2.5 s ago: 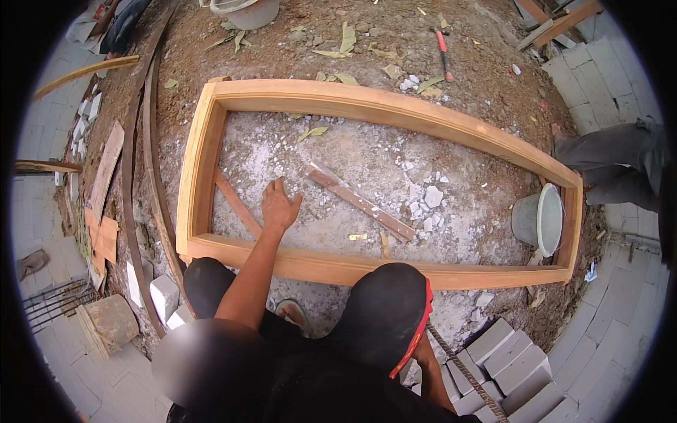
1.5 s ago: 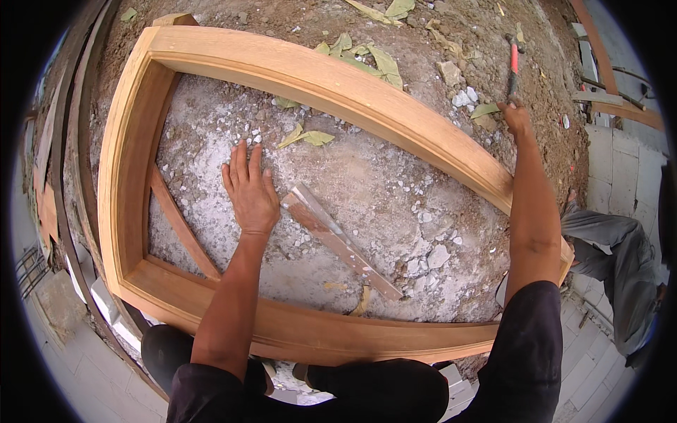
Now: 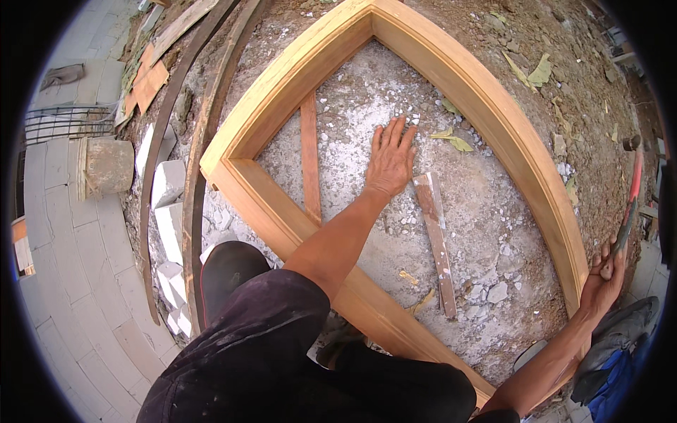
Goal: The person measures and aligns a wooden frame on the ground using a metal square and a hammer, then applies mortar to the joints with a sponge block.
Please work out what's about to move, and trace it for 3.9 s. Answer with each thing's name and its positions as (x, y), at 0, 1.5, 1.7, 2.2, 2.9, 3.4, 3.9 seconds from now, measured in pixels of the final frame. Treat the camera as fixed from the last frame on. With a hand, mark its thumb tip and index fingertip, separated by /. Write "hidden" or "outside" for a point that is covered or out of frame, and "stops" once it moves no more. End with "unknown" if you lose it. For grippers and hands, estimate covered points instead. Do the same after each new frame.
red-handled hammer: (634, 196) (502, 267) stops
paint-spattered brown wooden strip: (437, 250) (303, 153) (314, 151) (299, 148) (296, 146) (292, 145) (276, 134)
left hand: (415, 149)/(415, 128) (280, 133)/(272, 122) (313, 156)/(294, 142) (301, 134)/(288, 136) (300, 132)/(290, 133) (295, 131)/(286, 131) (284, 123)/(285, 123)
right hand: (618, 247)/(617, 231) (285, 199)/(313, 158) (333, 207)/(353, 179) (347, 272)/(356, 254) (352, 239)/(344, 225) (345, 223)/(327, 208) (535, 311)/(552, 307)

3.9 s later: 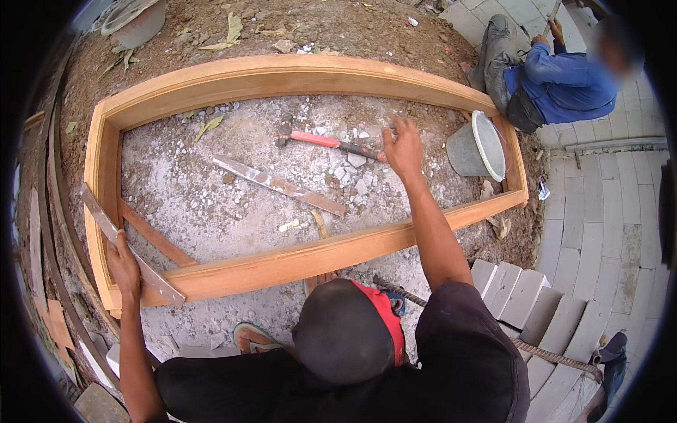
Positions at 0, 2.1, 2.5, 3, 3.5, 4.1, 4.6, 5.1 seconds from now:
paint-spattered brown wooden strip: (129, 250) (119, 247) (115, 247) (118, 249) (138, 232) (147, 220) (149, 220) (150, 225)
small metal nail: hidden hidden hidden hidden hidden (466, 170) (344, 207) (308, 223)
left hand: (119, 231)/(125, 235) (115, 227)/(119, 236) (111, 230)/(114, 234) (115, 229)/(119, 242) (127, 215)/(128, 226) (131, 209)/(131, 225) (140, 209)/(134, 224) (136, 214)/(136, 231)
right hand: (389, 132)/(397, 114) (423, 189)/(422, 188) (425, 185)/(425, 181) (422, 186)/(422, 182) (425, 184)/(428, 180) (452, 178)/(455, 167) (344, 213)/(338, 201) (310, 229)/(300, 220)

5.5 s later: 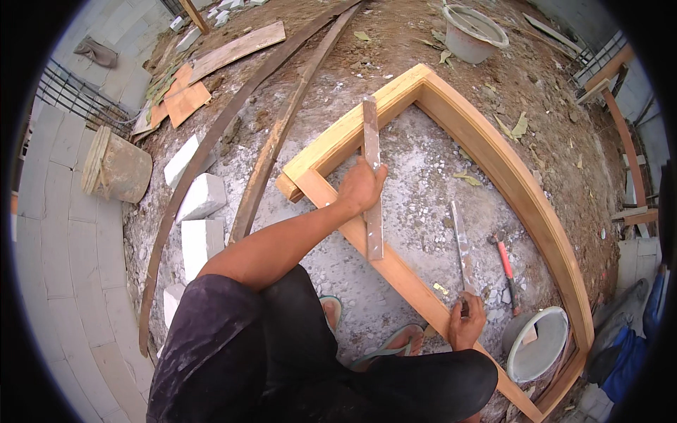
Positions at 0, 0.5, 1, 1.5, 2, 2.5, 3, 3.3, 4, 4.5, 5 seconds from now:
paint-spattered brown wooden strip: (373, 180) (360, 178) (359, 177) (372, 185) (374, 174) (371, 177) (372, 176) (375, 177) stops
small metal nail: (464, 299) (463, 299) (460, 298) (467, 295) (467, 295) (466, 294) (466, 296) (467, 295) (467, 295) (475, 289) (450, 252)
left hand: (386, 167)/(364, 168) (377, 163)/(357, 166) (372, 153)/(344, 150) (379, 146)/(358, 136) (380, 188)/(365, 184) (379, 186)/(369, 187) (379, 188)/(369, 189) (378, 188)/(366, 190) (379, 187)/(371, 190) (387, 189)/(373, 164) (441, 267)/(440, 255)
right hand: (461, 305)/(462, 295) (459, 302)/(461, 293) (458, 303)/(460, 294) (463, 300)/(466, 289) (465, 298)/(468, 287) (462, 299)/(465, 289) (462, 300)/(464, 290) (462, 300)/(465, 290) (463, 299)/(466, 290) (468, 289)/(471, 281) (450, 258)/(455, 252)

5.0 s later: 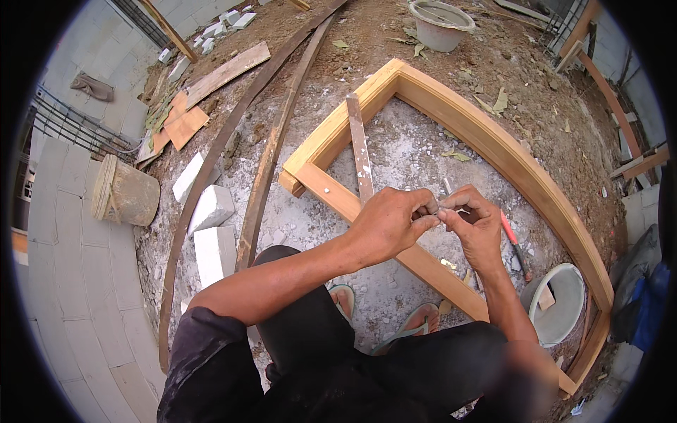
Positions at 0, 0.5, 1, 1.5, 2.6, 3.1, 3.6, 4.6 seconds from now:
red-handled hammer: (512, 240) (512, 240) (509, 234) (509, 241) (381, 109) (390, 104) (387, 136) (382, 83)
small metal nail: (439, 209) (396, 156) (354, 95) (358, 96) (350, 98) (351, 97) (348, 99) (341, 99)
left hand: (433, 224)/(430, 214) (363, 163)/(363, 163) (345, 92)/(341, 90) (349, 99)/(341, 98) (354, 105)/(348, 102) (354, 105)/(348, 105) (330, 103)/(324, 102) (371, 151)/(359, 162)
right hand: (440, 214)/(444, 209) (466, 211)/(466, 204) (507, 243)/(520, 231) (512, 252)/(518, 245) (391, 128)/(399, 125) (395, 119)/(404, 120) (395, 151)/(405, 152) (388, 105)/(398, 107)

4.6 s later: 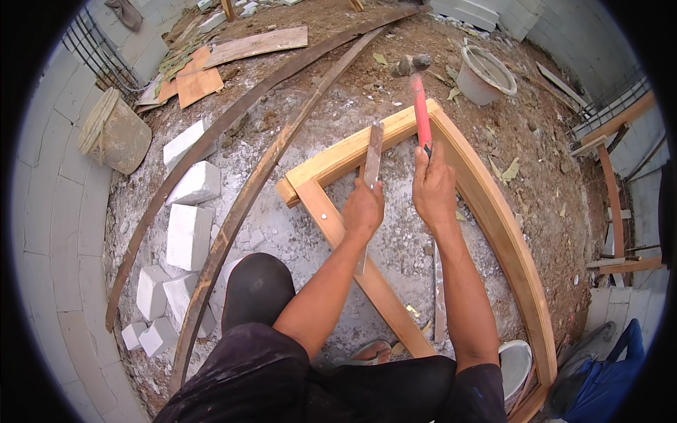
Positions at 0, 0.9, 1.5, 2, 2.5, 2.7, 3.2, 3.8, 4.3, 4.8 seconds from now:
red-handled hammer: (424, 129) (418, 151) (415, 147) (421, 133) (439, 114) (407, 154) (422, 146) (451, 115) (405, 142) (469, 238)
left hand: (380, 183)/(364, 189) (381, 183)/(368, 187) (383, 185)/(366, 182) (379, 187)/(356, 168) (379, 184)/(363, 184) (385, 182)/(369, 183) (383, 183)/(369, 187) (381, 184)/(366, 187) (379, 183)/(365, 186) (374, 176)/(360, 182)
right hand: (420, 152)/(427, 156) (420, 171)/(426, 177) (414, 163)/(422, 168) (416, 154)/(421, 161) (423, 140)/(425, 150) (412, 159)/(418, 165) (419, 157)/(425, 172) (430, 137)/(428, 150) (408, 158)/(416, 165) (465, 255)/(470, 260)

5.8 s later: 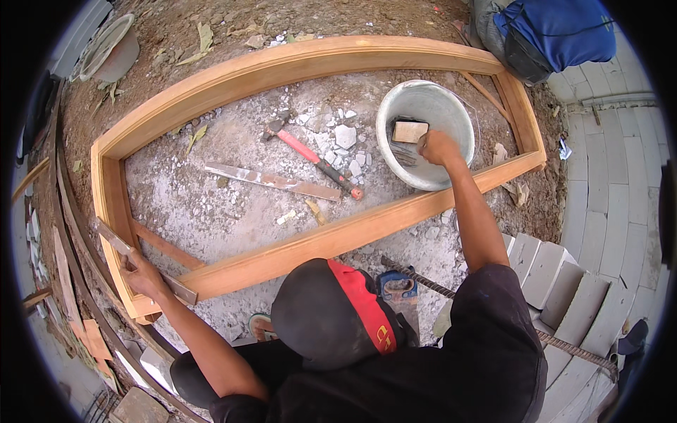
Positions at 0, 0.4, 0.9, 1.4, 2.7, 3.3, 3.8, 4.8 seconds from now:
red-handled hammer: (313, 158) (313, 158) (313, 158) (313, 158) (313, 158) (312, 148) (310, 138) (206, 272)
small metal nail: hidden hidden hidden hidden (221, 259) (152, 304) (178, 283) (183, 281)
left hand: (132, 247)/(126, 254) (133, 247)/(125, 255) (132, 251)/(129, 257) (123, 258)/(122, 263) (213, 265)/(212, 255) (152, 309)/(152, 302) (181, 288)/(181, 283) (183, 286)/(179, 280)
right hand: (424, 143)/(426, 143) (419, 148)/(418, 147) (417, 143)/(417, 144) (415, 150)/(417, 144) (220, 255)/(222, 249) (320, 152)/(326, 129) (322, 149)/(327, 147) (233, 274)/(237, 254)

